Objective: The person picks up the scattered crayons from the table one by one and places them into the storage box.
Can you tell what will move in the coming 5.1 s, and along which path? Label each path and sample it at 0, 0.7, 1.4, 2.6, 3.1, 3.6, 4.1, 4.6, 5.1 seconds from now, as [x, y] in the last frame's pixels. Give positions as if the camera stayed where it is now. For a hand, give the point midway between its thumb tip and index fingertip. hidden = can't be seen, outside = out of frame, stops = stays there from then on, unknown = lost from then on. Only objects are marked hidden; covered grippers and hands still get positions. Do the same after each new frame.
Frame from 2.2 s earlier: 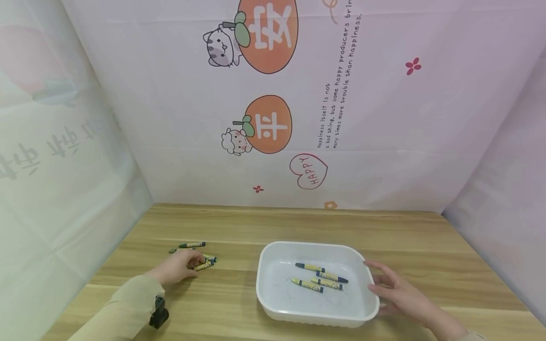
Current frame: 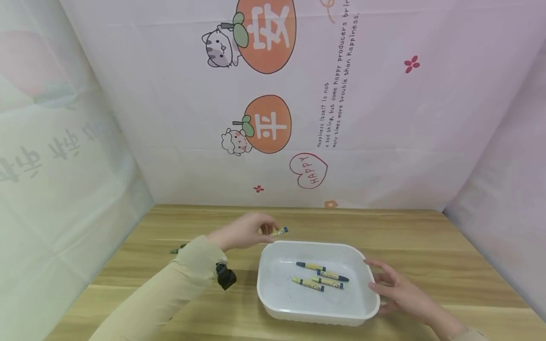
teal green crayon: [278, 232] [319, 247] [320, 265] [307, 275] stops
left hand: [282, 237] [323, 251] [323, 268] [318, 262] [293, 252] [263, 254] [232, 253] [209, 256] [205, 262]

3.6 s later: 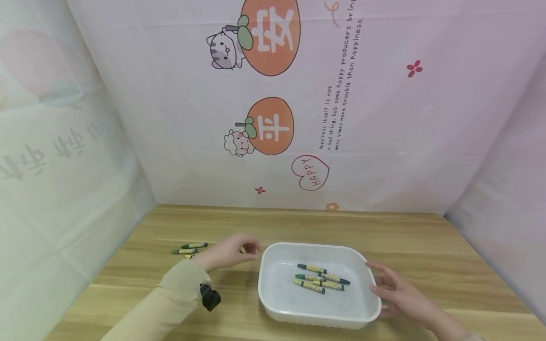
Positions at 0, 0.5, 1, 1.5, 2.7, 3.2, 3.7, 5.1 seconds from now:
yellow crayon: [189, 257] [189, 257] [189, 257] [198, 259] [201, 267] [202, 266] [220, 245] [320, 247]
left hand: [265, 255] [233, 254] [210, 257] [207, 263] [208, 271] [210, 270] [229, 250] [327, 251]

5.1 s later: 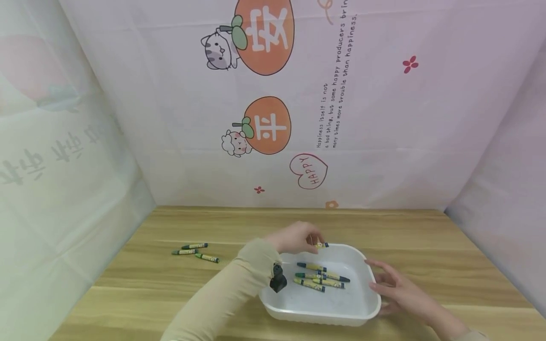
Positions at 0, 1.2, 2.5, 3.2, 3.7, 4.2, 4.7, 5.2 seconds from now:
yellow crayon: [319, 245] [320, 283] stops
left hand: [326, 249] [329, 272] [261, 255] [227, 256] [220, 261] [217, 264] [218, 265] [222, 263]

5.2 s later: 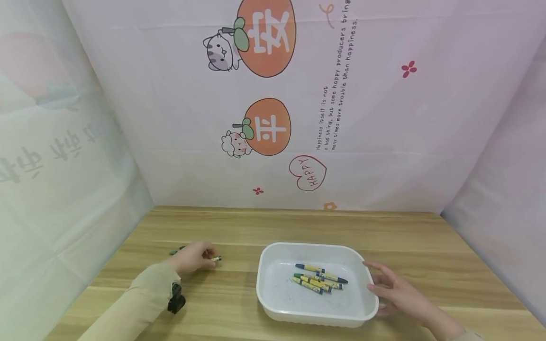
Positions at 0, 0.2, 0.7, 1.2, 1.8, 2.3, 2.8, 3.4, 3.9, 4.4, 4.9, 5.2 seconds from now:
light green crayon: [212, 260] [217, 256] [231, 247] [261, 238] [302, 244] [318, 260] [315, 269] [303, 275] stops
left hand: [221, 263] [224, 260] [240, 251] [270, 241] [310, 248] [325, 264] [320, 272] [319, 269] [301, 255] [266, 248] [233, 243] [212, 242]

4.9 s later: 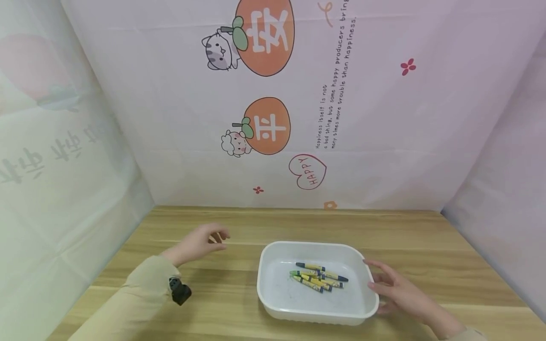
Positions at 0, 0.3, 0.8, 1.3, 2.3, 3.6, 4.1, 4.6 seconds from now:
gray crayon: [184, 251] [184, 251] [185, 251] [186, 253] [195, 251] [309, 266] [307, 279] [300, 293]
left hand: [233, 243] [213, 242] [194, 251] [193, 256] [204, 254] [313, 269] [315, 284] [312, 285]

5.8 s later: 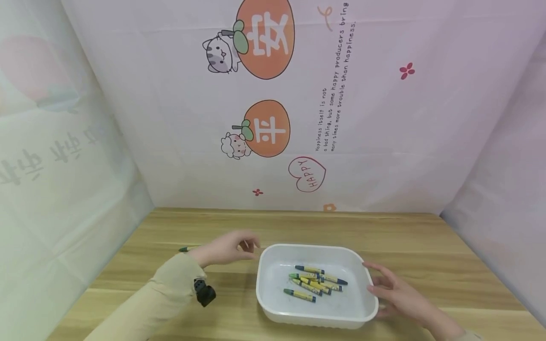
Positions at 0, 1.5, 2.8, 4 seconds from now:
dark green crayon: [184, 249] [195, 249] [223, 240] [302, 249]
left hand: [263, 253] [206, 251] [230, 243] [306, 254]

